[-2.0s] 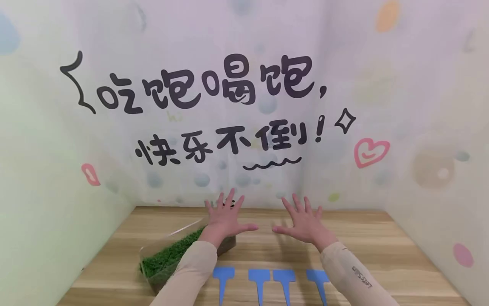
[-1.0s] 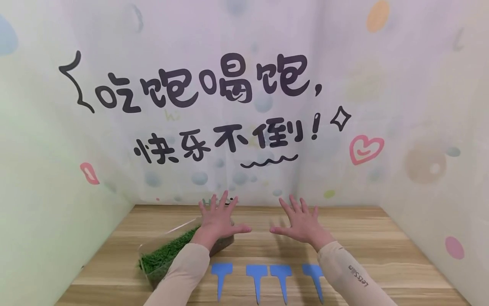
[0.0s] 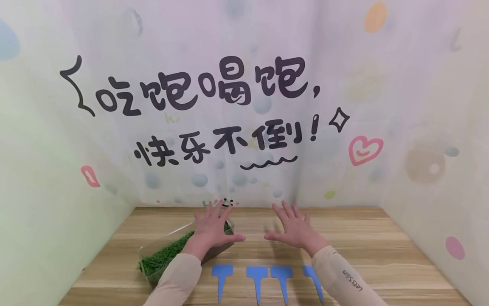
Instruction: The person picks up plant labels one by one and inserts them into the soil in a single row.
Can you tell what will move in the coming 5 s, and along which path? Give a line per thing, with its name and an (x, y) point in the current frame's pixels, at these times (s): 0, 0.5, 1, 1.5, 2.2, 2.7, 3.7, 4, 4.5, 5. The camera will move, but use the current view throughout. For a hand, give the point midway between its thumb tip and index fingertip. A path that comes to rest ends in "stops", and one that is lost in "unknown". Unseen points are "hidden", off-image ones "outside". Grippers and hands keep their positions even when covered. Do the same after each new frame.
clear planter box with green grass: (183, 253) (183, 253) (183, 253) (183, 253) (183, 253) (183, 253) (193, 248) (207, 243) (232, 236) (254, 234)
left hand: (237, 220) (231, 225) (220, 229) (204, 231) (185, 245) (167, 250) (160, 257) (174, 247) (197, 230) (216, 223)

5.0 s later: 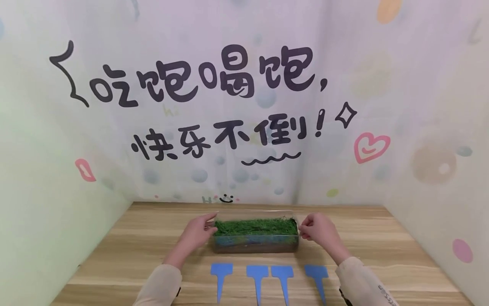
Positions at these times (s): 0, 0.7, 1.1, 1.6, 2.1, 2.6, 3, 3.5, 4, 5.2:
right hand: (299, 230) (288, 227) (261, 246) (249, 261) (238, 266) (235, 269) (231, 270) (227, 273) (223, 276) (219, 280)

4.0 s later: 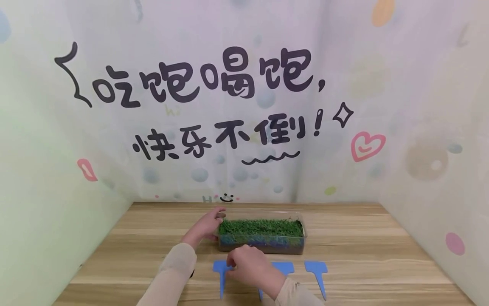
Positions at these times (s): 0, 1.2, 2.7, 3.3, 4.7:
blue T-shaped plant label: (222, 273) (222, 273) (221, 262) (225, 255) (230, 232)
right hand: (225, 273) (221, 277) (225, 271) (228, 263) (232, 240)

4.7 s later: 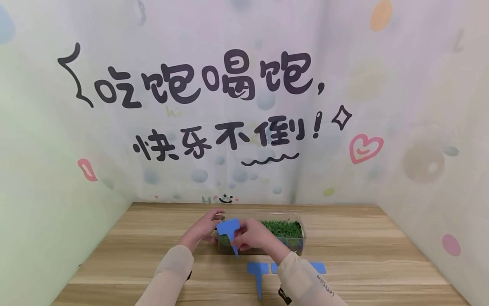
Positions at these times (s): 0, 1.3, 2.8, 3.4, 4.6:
blue T-shaped plant label: (230, 232) (233, 213) (240, 208) (238, 214) (237, 219)
right hand: (232, 240) (233, 220) (238, 213) (237, 216) (236, 223)

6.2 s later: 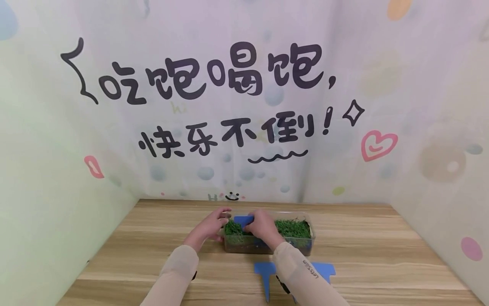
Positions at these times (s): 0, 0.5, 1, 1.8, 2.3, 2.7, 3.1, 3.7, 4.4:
right hand: (244, 228) (243, 226) (246, 224) (251, 221) (254, 220) (256, 219) (257, 220) (260, 221) (262, 223)

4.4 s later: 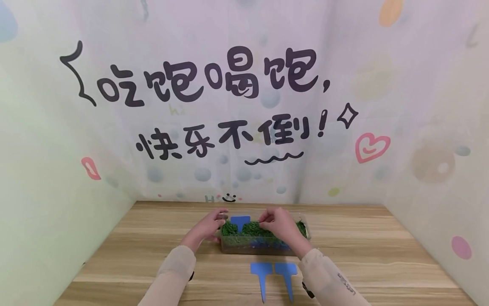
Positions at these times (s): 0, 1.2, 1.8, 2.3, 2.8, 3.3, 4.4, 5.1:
right hand: (259, 224) (261, 225) (263, 226) (263, 230) (263, 232) (265, 236) (265, 244) (266, 253)

